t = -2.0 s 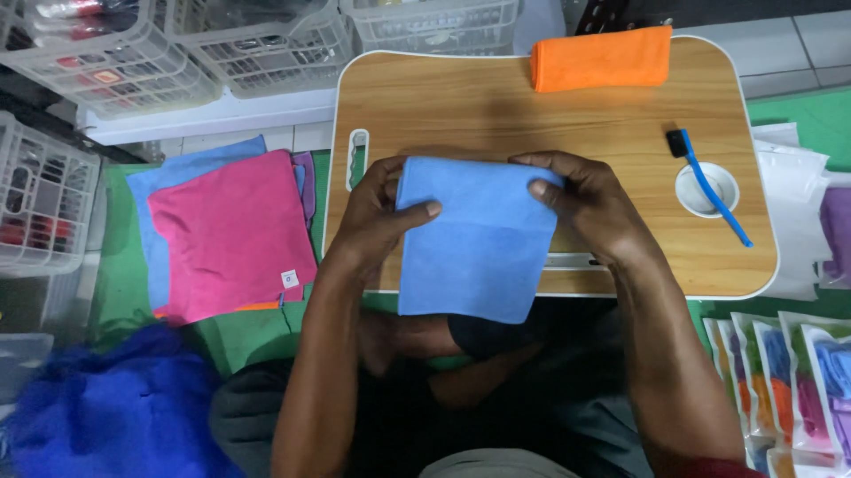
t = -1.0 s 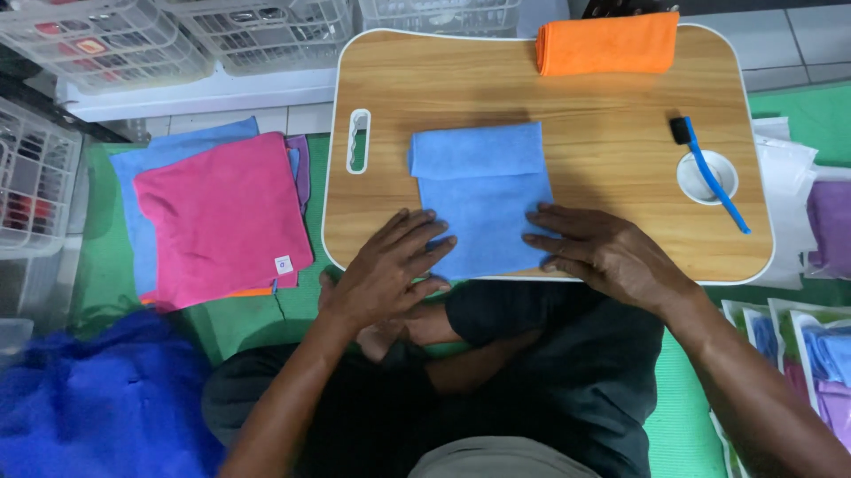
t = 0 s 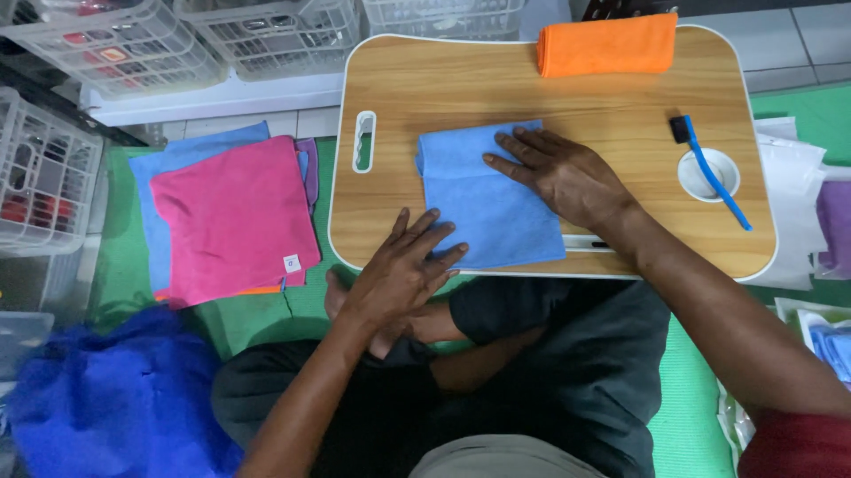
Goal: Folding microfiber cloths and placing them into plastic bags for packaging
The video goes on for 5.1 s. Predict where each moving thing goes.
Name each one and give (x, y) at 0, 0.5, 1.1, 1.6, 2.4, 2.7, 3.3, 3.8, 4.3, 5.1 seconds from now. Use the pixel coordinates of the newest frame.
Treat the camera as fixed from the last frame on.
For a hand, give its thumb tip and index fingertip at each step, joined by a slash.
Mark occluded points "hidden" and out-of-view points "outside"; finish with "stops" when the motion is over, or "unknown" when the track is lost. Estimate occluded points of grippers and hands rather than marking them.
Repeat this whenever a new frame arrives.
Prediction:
light blue microfiber cloth: (489, 197) (496, 181) (495, 173) (489, 166) (490, 158) (486, 151) (479, 146) (511, 142) (609, 82) (621, 96)
clear plastic zip bag with white back: (791, 210) (791, 210) (791, 210) (791, 210) (791, 210) (791, 210) (791, 210) (791, 210) (791, 210) (722, 188)
left hand: (456, 269)/(466, 249) (459, 249)/(463, 235) (456, 199)/(451, 186) (465, 236)/(456, 197) (442, 167)/(438, 164) (442, 143)/(437, 142) (435, 152)/(443, 126) (466, 130)/(482, 107) (545, 89)/(566, 69) (757, 299)/(777, 289)
right hand: (526, 169)/(488, 155) (585, 251)/(542, 219) (557, 208)/(561, 205) (540, 220)/(543, 198) (544, 156)/(549, 165) (537, 140)/(537, 136) (489, 194)/(487, 129) (537, 148)/(530, 106) (591, 123)/(612, 67) (783, 206)/(781, 212)

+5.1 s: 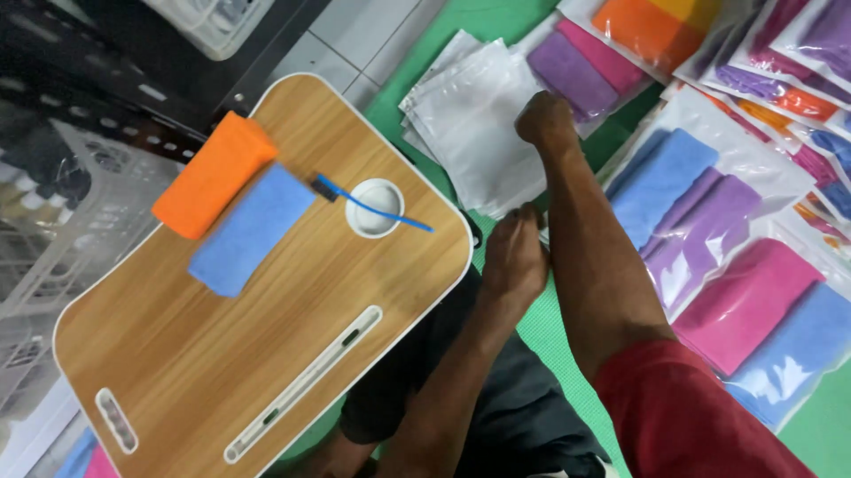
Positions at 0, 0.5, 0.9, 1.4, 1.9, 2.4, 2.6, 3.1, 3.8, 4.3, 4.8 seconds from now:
light blue microfiber cloth: (253, 228) (253, 228) (253, 228) (253, 228) (253, 228) (253, 228) (253, 228) (253, 228) (268, 224) (251, 378) (256, 451)
clear plastic zip bag with white back: (485, 130) (481, 139) (497, 130) (497, 165) (172, 411) (122, 416) (165, 409) (170, 402) (151, 421) (166, 405) (160, 404)
left hand: (531, 244)/(538, 224) (540, 207)/(521, 179) (529, 184)/(531, 171) (502, 294)/(483, 309) outside outside outside outside outside/(187, 477) (228, 468)/(219, 456) (206, 469)/(208, 468)
right hand: (530, 112)/(537, 113) (544, 125)/(553, 128) (570, 97)/(579, 101) (572, 360)/(527, 102) (183, 456)/(167, 434) outside (220, 462)/(181, 467) (251, 431)/(200, 426) (281, 219)/(244, 207) (266, 371)/(236, 343) (249, 432)/(243, 416)

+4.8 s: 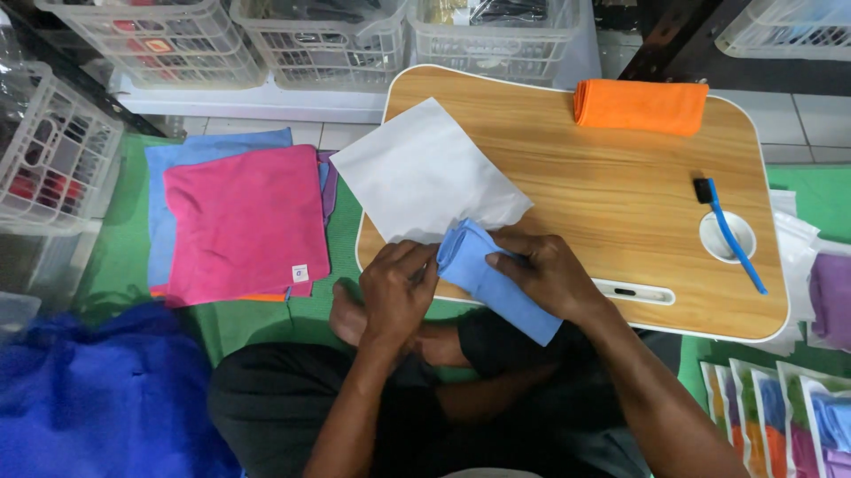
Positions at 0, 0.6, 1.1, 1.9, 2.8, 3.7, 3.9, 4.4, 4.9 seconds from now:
light blue microfiber cloth: (497, 281) (500, 275) (476, 286) (479, 281) (449, 214) (403, 203) stops
orange microfiber cloth: (641, 106) (641, 106) (641, 106) (641, 106) (641, 106) (627, 101) (612, 111) (594, 271) (545, 293)
clear plastic zip bag with white back: (428, 179) (423, 183) (433, 190) (437, 196) (461, 192) (454, 200) (450, 197) (448, 187) (454, 191)
left hand: (435, 255)/(441, 256) (444, 259)/(453, 250) (454, 270)/(462, 261) (456, 275)/(458, 269) (490, 262)/(507, 253) (475, 290)/(490, 257) (484, 287)/(503, 249) (492, 258)/(502, 236) (498, 256)/(510, 252)
right hand: (491, 264)/(484, 249) (498, 247)/(498, 246) (473, 258)/(470, 258) (495, 319)/(517, 292) (493, 268)/(484, 258) (650, 109)/(639, 73) (628, 116)/(623, 99) (608, 270)/(585, 228) (543, 276)/(537, 266)

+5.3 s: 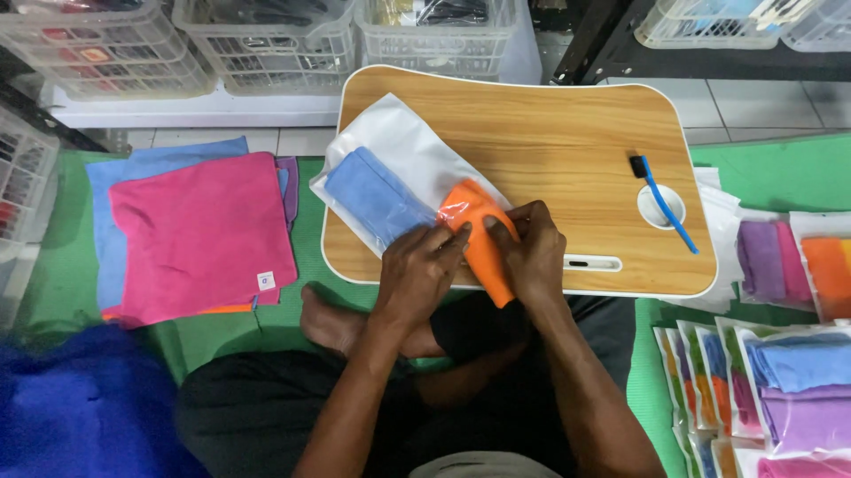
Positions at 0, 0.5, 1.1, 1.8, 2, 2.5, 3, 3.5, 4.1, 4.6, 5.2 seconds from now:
orange microfiber cloth: (481, 242) (490, 268) (489, 249) (461, 246) (446, 243) (470, 236) (466, 220) (488, 214) (466, 208) (475, 209) (458, 186)
clear plastic zip bag with white back: (406, 175) (394, 175) (405, 177) (386, 184) (382, 180) (385, 180) (393, 187) (408, 184) (412, 205) (419, 201) (432, 199)
left hand: (462, 244)/(472, 237) (454, 239)/(459, 222) (448, 240)/(455, 224) (422, 234)/(415, 191) (424, 238)/(412, 194) (433, 243)/(445, 208) (466, 231)/(465, 205) (469, 226)/(470, 199) (483, 240)/(488, 210) (498, 242)/(502, 212) (516, 238)/(511, 206)
right hand: (483, 225)/(503, 223) (496, 263)/(485, 246) (493, 241)/(485, 226) (475, 229)/(473, 219) (461, 226)/(465, 223) (481, 241)/(492, 215) (469, 221)/(477, 208) (490, 245)/(507, 232) (486, 231)/(492, 218) (507, 231)/(518, 213) (500, 209)/(493, 211)

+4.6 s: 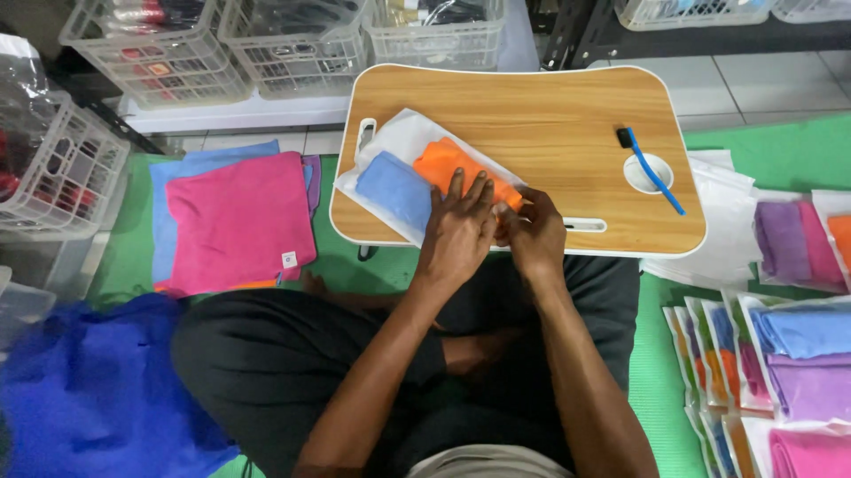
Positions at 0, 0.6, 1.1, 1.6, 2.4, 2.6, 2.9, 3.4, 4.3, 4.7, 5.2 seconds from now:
light blue microfiber cloth: (402, 193) (402, 193) (463, 212) (467, 210) (432, 193) stops
orange microfiber cloth: (465, 175) (449, 155) (492, 167) (496, 174) (450, 163) (453, 159) (451, 158) (447, 158) (451, 161) (447, 154) (462, 156)
clear plastic zip bag with white back: (423, 178) (435, 176) (477, 193) (488, 196) (448, 194) (445, 187) (450, 191) (447, 187) (453, 188) (447, 189) (461, 183)
left hand: (493, 210)/(496, 182) (507, 204)/(503, 176) (455, 157)/(461, 135) (465, 152)/(458, 131) (428, 160)/(422, 136) (425, 154)/(420, 128) (426, 157)/(417, 130) (430, 161)/(420, 132) (428, 162)/(431, 135) (424, 158)/(431, 138) (428, 165)/(428, 132)
right hand: (505, 204)/(517, 189) (501, 187)/(495, 189) (525, 213)/(521, 203) (520, 217)/(527, 223) (484, 205)/(461, 191) (474, 192)/(458, 186) (467, 191)/(449, 173) (464, 187)/(443, 153) (460, 184)/(443, 153) (475, 208)/(446, 181) (495, 207)/(484, 185)

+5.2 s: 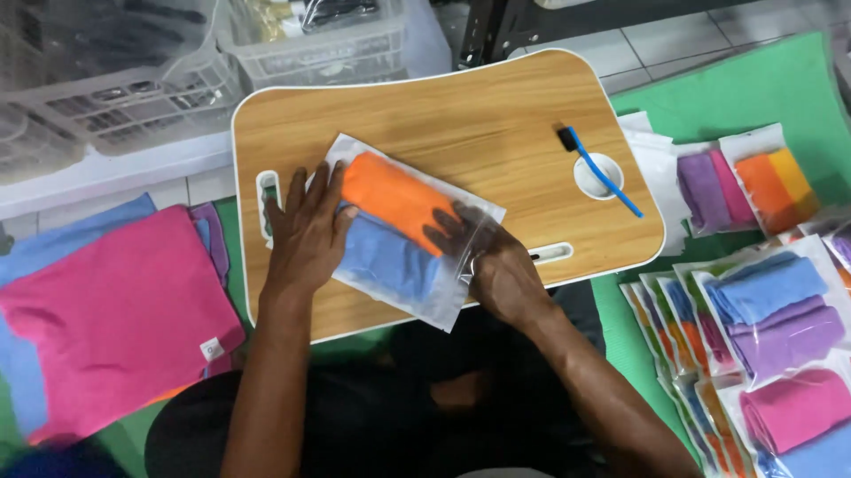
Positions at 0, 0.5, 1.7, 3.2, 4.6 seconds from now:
light blue microfiber cloth: (383, 258) (380, 253) (572, 262) (577, 274) (571, 285)
orange microfiber cloth: (399, 200) (400, 196) (453, 207) (488, 232) (486, 246)
clear plastic zip bag with white back: (403, 230) (389, 226) (500, 199) (515, 229) (519, 244)
left hand: (354, 212)/(343, 169) (418, 241)/(403, 187) (380, 125)/(380, 120) (493, 133)/(498, 133) (493, 152)/(489, 161)
right hand: (453, 256)/(434, 232) (477, 274)/(475, 272) (627, 179)/(639, 169) (599, 219)/(596, 193) (577, 215)/(578, 208)

